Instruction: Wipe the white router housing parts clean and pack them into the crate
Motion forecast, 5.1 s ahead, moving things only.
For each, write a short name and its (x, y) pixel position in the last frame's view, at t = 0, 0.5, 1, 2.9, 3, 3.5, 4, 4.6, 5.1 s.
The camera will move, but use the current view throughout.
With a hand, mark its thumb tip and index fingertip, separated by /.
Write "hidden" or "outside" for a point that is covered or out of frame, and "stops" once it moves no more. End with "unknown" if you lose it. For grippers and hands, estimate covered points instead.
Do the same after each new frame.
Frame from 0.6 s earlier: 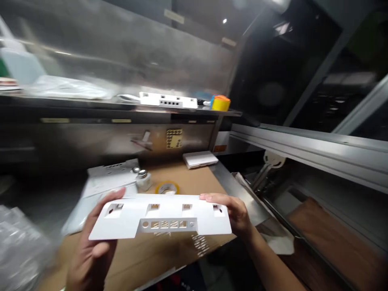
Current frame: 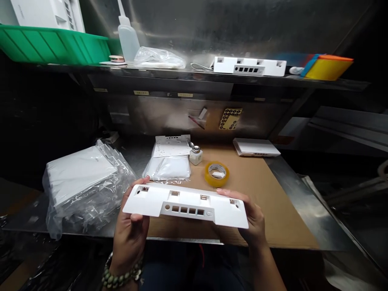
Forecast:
white router housing: (185, 207) (199, 201) (195, 207) (179, 185) (181, 186) (182, 197) (190, 200) (199, 196) (206, 190)
small white wiping cloth: (218, 173) (218, 173) (218, 173) (255, 193) (253, 194) (237, 191) (242, 192) (242, 189) (255, 191)
left hand: (136, 207)/(144, 181) (155, 219)/(150, 184) (133, 188)/(161, 180) (115, 185)/(159, 166) (113, 187)/(158, 166) (117, 194)/(161, 173) (162, 193)/(164, 189) (178, 208)/(182, 204) (145, 186)/(168, 178)
right hand: (229, 208)/(226, 196) (232, 203)/(232, 190) (231, 212)/(230, 199) (251, 192)/(256, 188) (249, 191)/(254, 187) (237, 188)/(236, 185) (240, 193)/(242, 188) (244, 183)/(240, 188) (259, 190)/(249, 188)

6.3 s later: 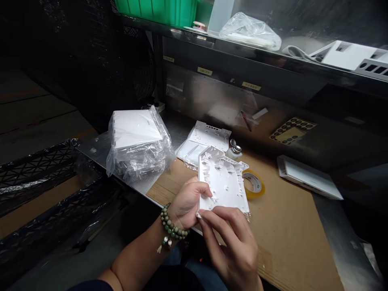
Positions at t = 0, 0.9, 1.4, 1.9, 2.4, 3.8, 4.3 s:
white router housing: (223, 184) (206, 180) (205, 184) (205, 208) (209, 211) (236, 206) (236, 204)
small white wiping cloth: (199, 216) (273, 216) (263, 216) (288, 190) (281, 191) (256, 178) (249, 182)
left hand: (214, 196)/(217, 180) (178, 189)/(189, 156) (176, 190)/(187, 158) (180, 212)/(183, 179) (185, 217)/(189, 198) (243, 219)/(243, 190) (245, 221)/(246, 191)
right hand: (210, 222)/(204, 215) (274, 220)/(274, 215) (267, 220)/(265, 212) (291, 197)/(293, 190) (284, 198)/(288, 192) (258, 186)/(262, 179) (253, 190)/(260, 184)

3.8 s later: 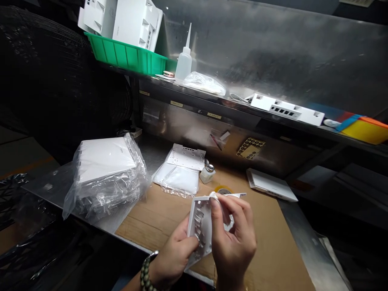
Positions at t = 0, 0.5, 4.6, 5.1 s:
white router housing: (205, 226) (205, 224) (73, 282) (56, 289)
small white wiping cloth: (214, 196) (211, 202) (228, 199) (228, 199)
left hand: (210, 239)/(211, 209) (213, 240)/(213, 209) outside/(60, 286) outside

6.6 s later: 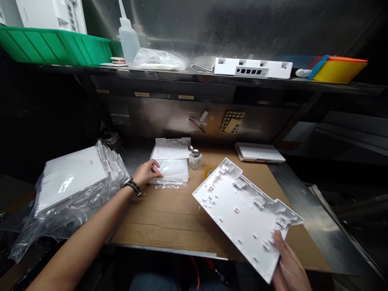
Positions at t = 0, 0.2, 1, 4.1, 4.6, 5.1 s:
white router housing: (246, 214) (246, 215) (166, 224) (279, 202) stops
clear plastic bag: (171, 172) (168, 171) hidden (286, 210) stops
left hand: (164, 175)/(159, 168) (162, 167)/(159, 167) (184, 191)/(180, 191) unknown
right hand: (273, 229)/(264, 221) (271, 228)/(261, 224) (199, 200)/(191, 201) unknown

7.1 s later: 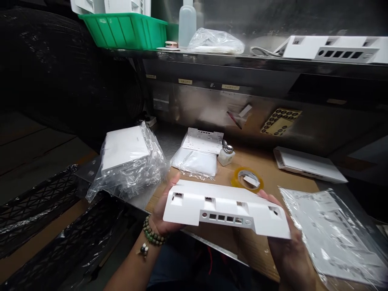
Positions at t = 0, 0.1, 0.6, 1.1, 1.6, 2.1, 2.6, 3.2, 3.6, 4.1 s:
white router housing: (224, 210) (216, 200) (178, 183) (173, 190) (170, 191) (169, 190) (172, 194) (182, 204) stops
small white wiping cloth: (251, 181) (250, 180) (248, 176) (234, 149) (239, 148) (237, 145) (242, 150) (243, 202) (239, 207) (232, 212)
left hand: (180, 174)/(205, 182) (175, 175)/(196, 179) (149, 182)/(159, 179) (146, 186)/(158, 176) (139, 181)/(157, 175) (136, 182)/(155, 175) (138, 183)/(156, 178) (149, 197)/(159, 186) (150, 200)/(158, 189) (153, 197)/(162, 186)

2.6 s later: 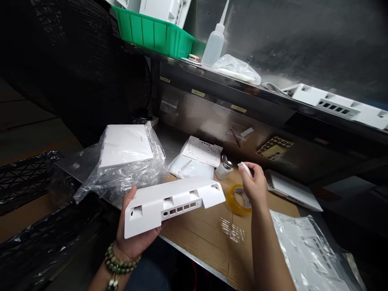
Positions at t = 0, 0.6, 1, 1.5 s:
white router housing: (174, 204) (184, 217) stops
small white wiping cloth: (245, 169) (254, 223) (251, 229) (245, 234)
left hand: (140, 187)/(160, 184) (152, 205)/(162, 194) (153, 209)/(160, 197) (156, 205)/(166, 194)
right hand: (241, 167)/(241, 166) (241, 218)/(243, 213) (238, 223)/(240, 217) (237, 231)/(238, 225)

